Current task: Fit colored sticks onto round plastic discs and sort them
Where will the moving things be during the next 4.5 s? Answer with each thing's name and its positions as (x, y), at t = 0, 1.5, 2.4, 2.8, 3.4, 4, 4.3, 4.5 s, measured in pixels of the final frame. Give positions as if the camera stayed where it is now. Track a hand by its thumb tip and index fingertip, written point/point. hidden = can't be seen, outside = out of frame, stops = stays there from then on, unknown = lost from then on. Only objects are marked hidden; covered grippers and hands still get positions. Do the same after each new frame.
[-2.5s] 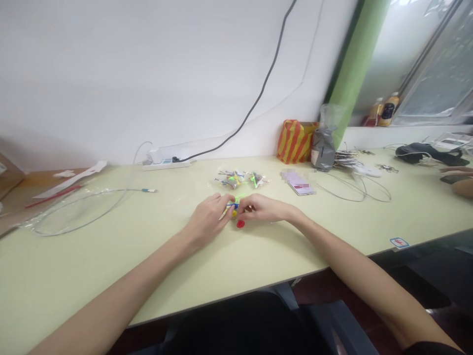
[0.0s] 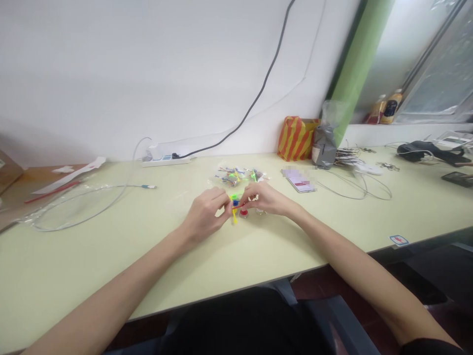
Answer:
red plastic disc: (244, 213) (244, 213) (244, 213) (244, 213) (243, 214) (234, 212) stops
red stick: (240, 206) (241, 217) (246, 216) (241, 210) stops
white plastic disc: (260, 210) (260, 210) (260, 210) (260, 210) (260, 211) (260, 212) (247, 215) (250, 216)
left hand: (230, 203)/(229, 212) (231, 211)/(228, 222) (234, 212)/(238, 216) (238, 214)/(230, 224) (232, 220)/(232, 221) (228, 217)/(222, 224) (231, 213)/(232, 211) (239, 221)/(251, 213)
right hand: (242, 208)/(240, 210) (243, 202)/(243, 205) (245, 205)/(246, 207) (241, 204)/(243, 205) (243, 209)/(247, 213) (260, 214)/(264, 212) (255, 204)/(256, 206) (267, 197)/(270, 198)

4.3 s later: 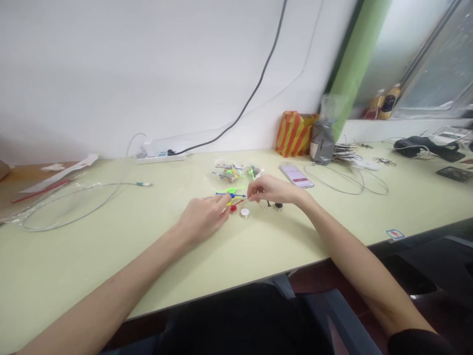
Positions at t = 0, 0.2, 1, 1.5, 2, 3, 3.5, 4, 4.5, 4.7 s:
white stick: (262, 205) (262, 205) (239, 205) (239, 207) (240, 207) stops
left hand: (229, 210)/(230, 208) (236, 218)/(249, 210) (235, 208)/(235, 207) (234, 213)/(226, 221) (233, 218)/(224, 225) (231, 215)/(224, 223) (229, 213)/(225, 219) (222, 221)/(225, 228) (225, 219)/(228, 223) (223, 219)/(225, 228)
right hand: (253, 201)/(253, 203) (265, 194)/(268, 195) (246, 211)/(250, 215) (240, 201)/(254, 207) (244, 203)/(256, 207) (246, 202)/(255, 207) stops

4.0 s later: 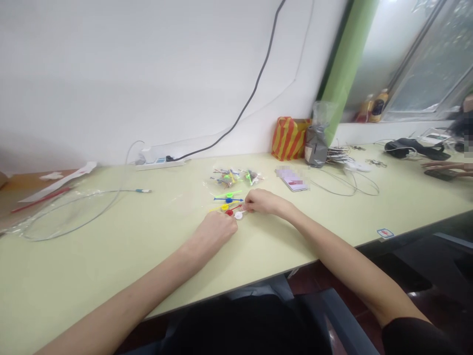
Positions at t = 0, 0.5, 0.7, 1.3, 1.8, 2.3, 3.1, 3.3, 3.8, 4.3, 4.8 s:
black plastic disc: (275, 208) (275, 208) (275, 208) (275, 208) (275, 208) (275, 208) (275, 208) (275, 208) (275, 208) (273, 211) (252, 215)
left hand: (221, 225)/(224, 232) (224, 223)/(227, 227) (222, 223)/(224, 232) (233, 222)/(225, 227) (233, 223)/(227, 226) (229, 215)/(228, 217) (231, 216)/(233, 213) (231, 215)/(234, 212) (229, 214)/(232, 211) (237, 225)/(244, 227) (236, 225)/(248, 223)
right hand: (245, 209)/(253, 214) (247, 207)/(252, 210) (246, 207)/(252, 212) (244, 206)/(252, 212) (248, 203)/(253, 209) (251, 201)/(252, 206) (246, 202)/(253, 212) (245, 202)/(253, 213) (259, 192)/(263, 193) (272, 219)/(277, 214) (251, 217)/(256, 214)

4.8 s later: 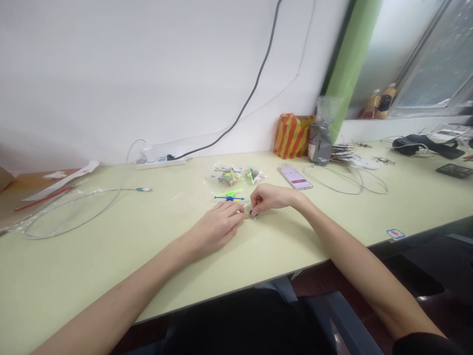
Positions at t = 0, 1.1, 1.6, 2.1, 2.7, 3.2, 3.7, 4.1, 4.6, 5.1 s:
black stick: hidden (267, 196) (262, 195) (252, 192) (259, 170) (255, 177) (251, 209) (251, 212) (256, 209) (255, 207)
left hand: (236, 224)/(249, 222) (241, 225)/(260, 219) (242, 224)/(260, 217) (242, 225)/(259, 217) (240, 225)/(259, 217) (239, 229)/(259, 218) (240, 230)/(260, 218) (237, 230)/(260, 218) (237, 226)/(257, 214) (244, 218)/(254, 217)
right hand: (251, 216)/(257, 213) (266, 198)/(271, 201) (261, 198)/(266, 197) (252, 200)/(255, 199) (254, 173)/(255, 177) (255, 184)/(253, 187) (257, 207)/(261, 207) stops

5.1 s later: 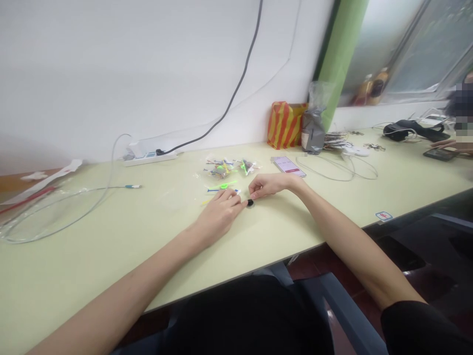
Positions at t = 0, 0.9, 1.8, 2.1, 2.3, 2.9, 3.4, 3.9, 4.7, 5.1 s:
black plastic disc: (250, 202) (248, 204) (233, 212) stops
black stick: (250, 199) (242, 206) (224, 215) stops
clear plastic bag: hidden (187, 193) (187, 193) (185, 195) (184, 194) (180, 207) (160, 198) (171, 200) (185, 198) (187, 187)
left hand: (238, 210)/(249, 208) (220, 193)/(230, 184) (204, 193)/(188, 177) (198, 206)/(187, 181) (187, 202)/(181, 177) (190, 195)/(183, 182) (167, 177)/(171, 185) (175, 182)/(178, 189) (195, 199)/(190, 185) (167, 181)/(170, 185)
right hand: (253, 201)/(257, 201) (250, 209)/(248, 206) (237, 217)/(242, 209) (231, 200)/(241, 199) (231, 189)/(237, 192) (228, 185)/(219, 186) (196, 200)/(175, 194) (190, 197)/(188, 193) (208, 179)/(209, 188) (215, 170)/(212, 179)

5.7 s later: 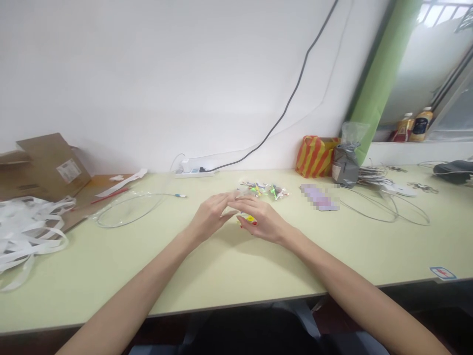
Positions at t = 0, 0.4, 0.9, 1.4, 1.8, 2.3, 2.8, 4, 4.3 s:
green disc with stick: (255, 206) (255, 206) (255, 206) (255, 206) (256, 206) (264, 187) (233, 208) (217, 221) (209, 222)
clear plastic bag: (235, 209) (243, 220) (245, 223) (233, 204) (234, 206) (231, 203) (230, 210) (226, 219) (221, 219)
left hand: (235, 209)/(240, 195) (235, 215)/(252, 196) (237, 232)/(252, 199) (224, 211)/(229, 184) (227, 217)/(234, 191) (228, 215)/(230, 188) (239, 218)/(240, 189) (221, 238)/(229, 204) (213, 238)/(221, 203)
right hand: (241, 216)/(228, 212) (237, 233)/(226, 225) (235, 241)/(227, 237) (253, 200)/(248, 200) (265, 202)/(264, 206) (274, 184)/(270, 187) (244, 204)/(234, 202) (267, 203)/(267, 206) (266, 197)/(265, 201)

